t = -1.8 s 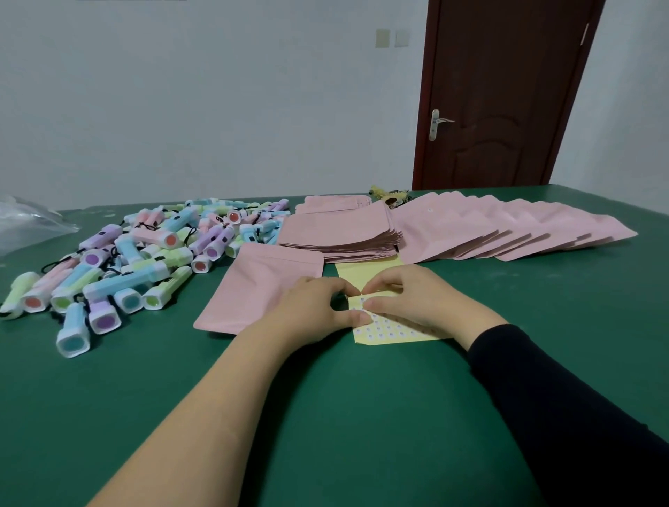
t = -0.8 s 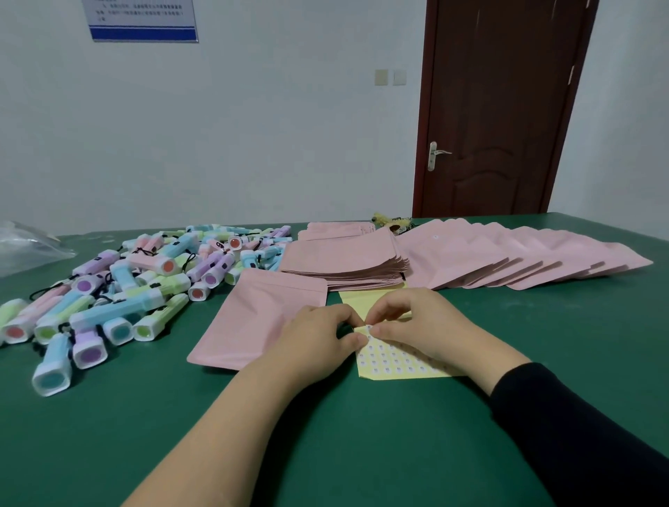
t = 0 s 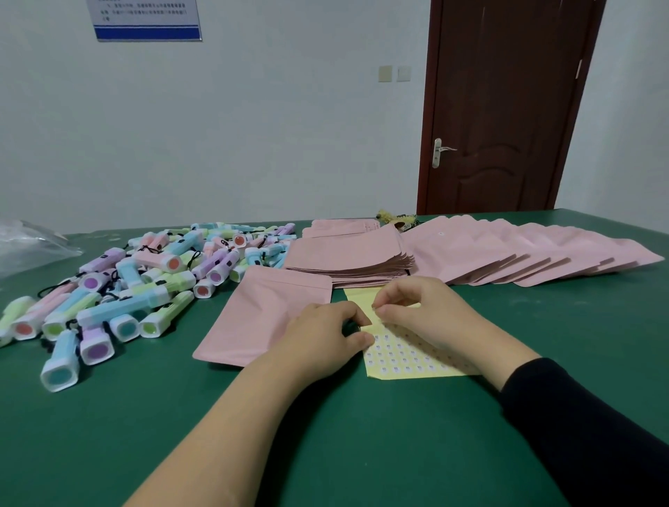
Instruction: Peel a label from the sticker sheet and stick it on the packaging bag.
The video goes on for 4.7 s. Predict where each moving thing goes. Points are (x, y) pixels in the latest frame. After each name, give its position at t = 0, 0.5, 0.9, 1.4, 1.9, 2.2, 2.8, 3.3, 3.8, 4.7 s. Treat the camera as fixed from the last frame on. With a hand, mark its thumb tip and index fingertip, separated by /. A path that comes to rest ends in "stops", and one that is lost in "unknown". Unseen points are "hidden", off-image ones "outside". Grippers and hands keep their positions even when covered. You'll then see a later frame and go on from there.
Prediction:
pink packaging bag: (261, 315) (291, 321) (294, 300) (314, 257) (290, 262) (294, 270) (304, 301) (303, 302) (302, 301) (308, 298)
small round label sticker: (373, 306) (369, 310) hidden hidden hidden hidden (343, 250) stops
left hand: (374, 331)/(369, 325) (249, 301)/(233, 285) (243, 265)/(248, 254) (273, 244)/(268, 229) (310, 227)/(304, 220) (277, 244)/(293, 242) (287, 249)/(310, 251) (286, 243)/(313, 253) (282, 237)/(310, 247) (287, 240)/(315, 250)
right hand: (375, 307)/(373, 309) (371, 311)/(369, 309) (338, 283)/(335, 279) (342, 250)/(337, 243) (326, 241)/(331, 237) (354, 226)/(360, 221) (344, 250)/(337, 251) (346, 252)/(337, 252) (340, 252)/(336, 250) (343, 249)/(356, 209)

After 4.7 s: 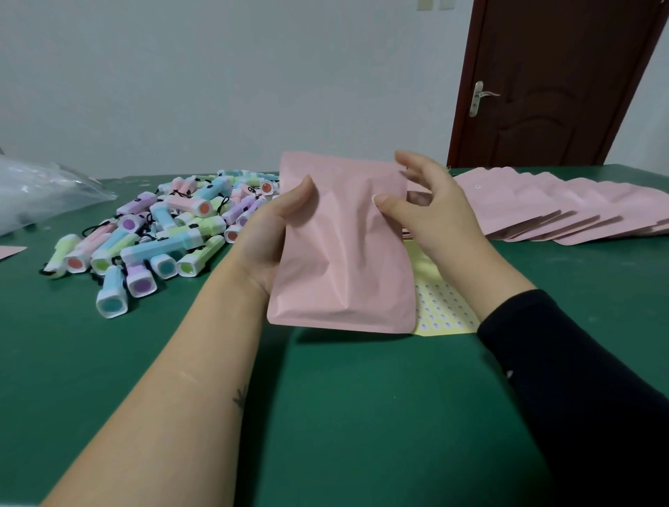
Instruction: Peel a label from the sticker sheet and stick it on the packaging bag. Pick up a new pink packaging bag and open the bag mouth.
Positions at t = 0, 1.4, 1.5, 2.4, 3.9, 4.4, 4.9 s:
pink packaging bag: (342, 244) (298, 209) (299, 214) (525, 138) (484, 181) stops
pink packaging bag: (390, 151) (390, 151) (390, 151) (390, 151) (390, 151) (344, 163) (313, 84)
small round label sticker: (375, 198) (291, 177) (292, 181) hidden hidden hidden hidden
left hand: (321, 183)/(352, 194) (261, 216)/(260, 208) (255, 218)/(261, 207) (375, 224)/(373, 214) (382, 278)/(374, 259) (387, 279)/(382, 259) (391, 256)/(365, 228)
right hand: (377, 196)/(394, 153) (348, 217)/(342, 222) (335, 231)/(333, 229) (518, 175)/(519, 174) (448, 189)/(441, 174) (400, 214)/(394, 217) (410, 149)/(401, 148)

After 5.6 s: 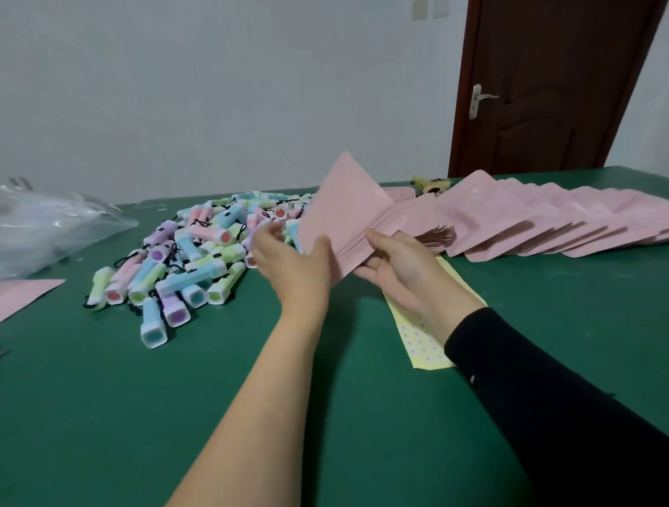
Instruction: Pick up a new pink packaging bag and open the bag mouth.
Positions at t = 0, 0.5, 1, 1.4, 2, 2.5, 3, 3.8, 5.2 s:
pink packaging bag: (343, 212) (364, 213) (368, 218) (373, 213) (361, 223) (358, 224) (368, 185) (357, 215) (370, 213)
left hand: (321, 236)/(286, 225) (365, 238)/(362, 229) (354, 235)/(362, 236) (355, 229)/(362, 236) (346, 229)/(357, 237) (343, 230)/(357, 238) (359, 230)/(376, 237) (346, 233)/(344, 258) (384, 266)/(360, 221)
right hand: (363, 230)/(351, 218) (376, 224)/(354, 227) (362, 241)/(353, 230) (365, 241)/(355, 244) (370, 242)/(355, 245) (367, 239)/(350, 239) (369, 228)/(360, 201) (368, 236)/(357, 239) (378, 251)/(356, 209)

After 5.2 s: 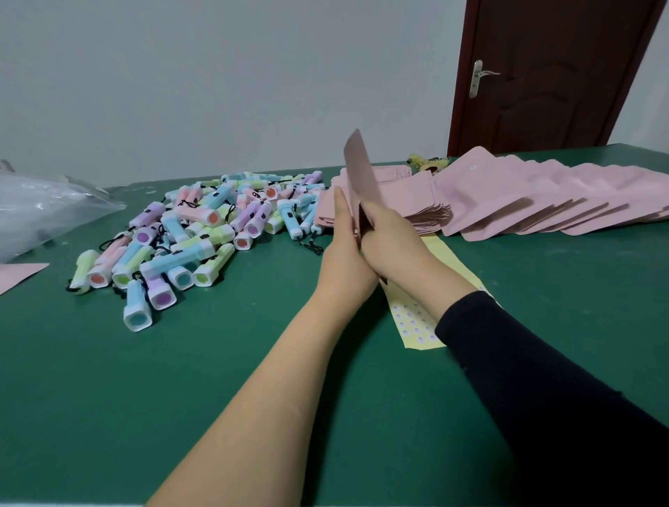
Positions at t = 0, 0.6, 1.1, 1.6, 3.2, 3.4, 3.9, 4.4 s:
pink packaging bag: (362, 188) (327, 203) (347, 197) (344, 188) (348, 186) (334, 187) (346, 199) (348, 204)
left hand: (376, 245)/(352, 198) (334, 253)/(327, 198) (343, 241)/(309, 167) (339, 244)/(354, 225) (360, 222)/(373, 210) (322, 182)/(366, 185) (338, 196)/(362, 195) (337, 194)/(374, 198)
right hand: (370, 229)/(347, 186) (356, 234)/(353, 228) (365, 229)/(377, 219) (366, 243)/(352, 231) (317, 203)/(322, 194) (303, 204)/(305, 206) (293, 231)/(307, 215) (295, 230)/(314, 215)

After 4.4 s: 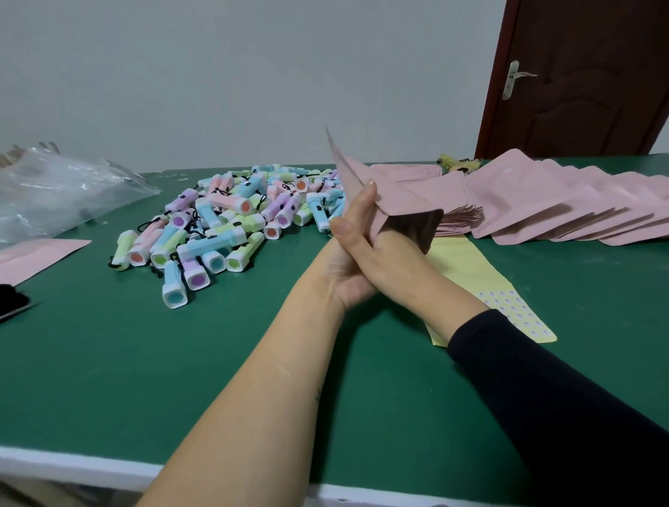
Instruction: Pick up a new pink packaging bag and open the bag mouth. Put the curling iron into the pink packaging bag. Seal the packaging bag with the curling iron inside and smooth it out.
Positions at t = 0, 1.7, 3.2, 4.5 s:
pink packaging bag: (385, 199) (286, 163) (366, 174) (365, 226)
left hand: (376, 188)/(412, 194) (239, 154)/(316, 144) (317, 159)/(401, 168) (351, 202)/(345, 198)
right hand: (332, 221)/(347, 208) (332, 212)/(336, 194) (414, 217)/(406, 182) (372, 230)/(371, 232)

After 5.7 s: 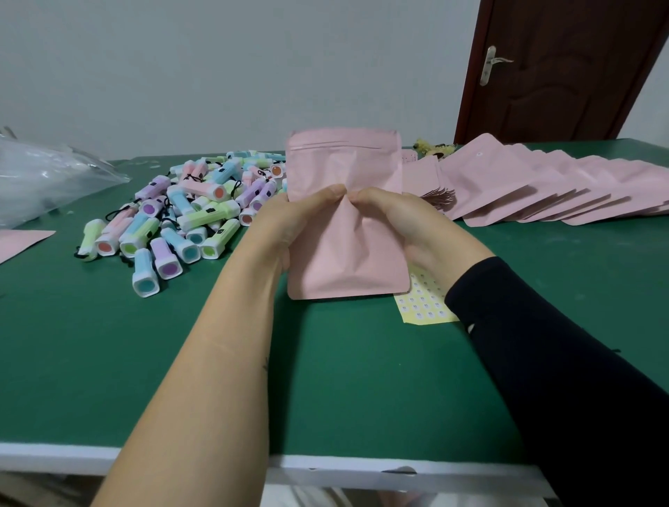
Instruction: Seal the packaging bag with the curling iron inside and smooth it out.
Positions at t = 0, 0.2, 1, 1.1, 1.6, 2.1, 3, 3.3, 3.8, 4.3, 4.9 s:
pink packaging bag: (346, 214) (347, 216) (341, 241) (337, 242) (345, 246) (354, 256) (350, 275) (351, 280) (352, 271) (355, 283) (356, 280)
left hand: (345, 192)/(337, 195) (345, 193)/(336, 194) (315, 196)/(311, 188) (306, 193)/(301, 187) (295, 189)/(296, 199) (314, 198)/(305, 210) (333, 189)/(329, 200) (336, 187)/(333, 199) (345, 188)/(333, 211) (347, 192)/(343, 204) (338, 200)/(319, 217)
right hand: (346, 200)/(342, 204) (347, 199)/(340, 204) (333, 219)/(337, 224) (331, 220)/(337, 226) (344, 229)/(350, 228) (344, 237)/(350, 241) (341, 259)/(338, 250) (336, 266)/(334, 259) (360, 190)/(354, 196) (353, 190)/(347, 196) (360, 184)/(363, 196)

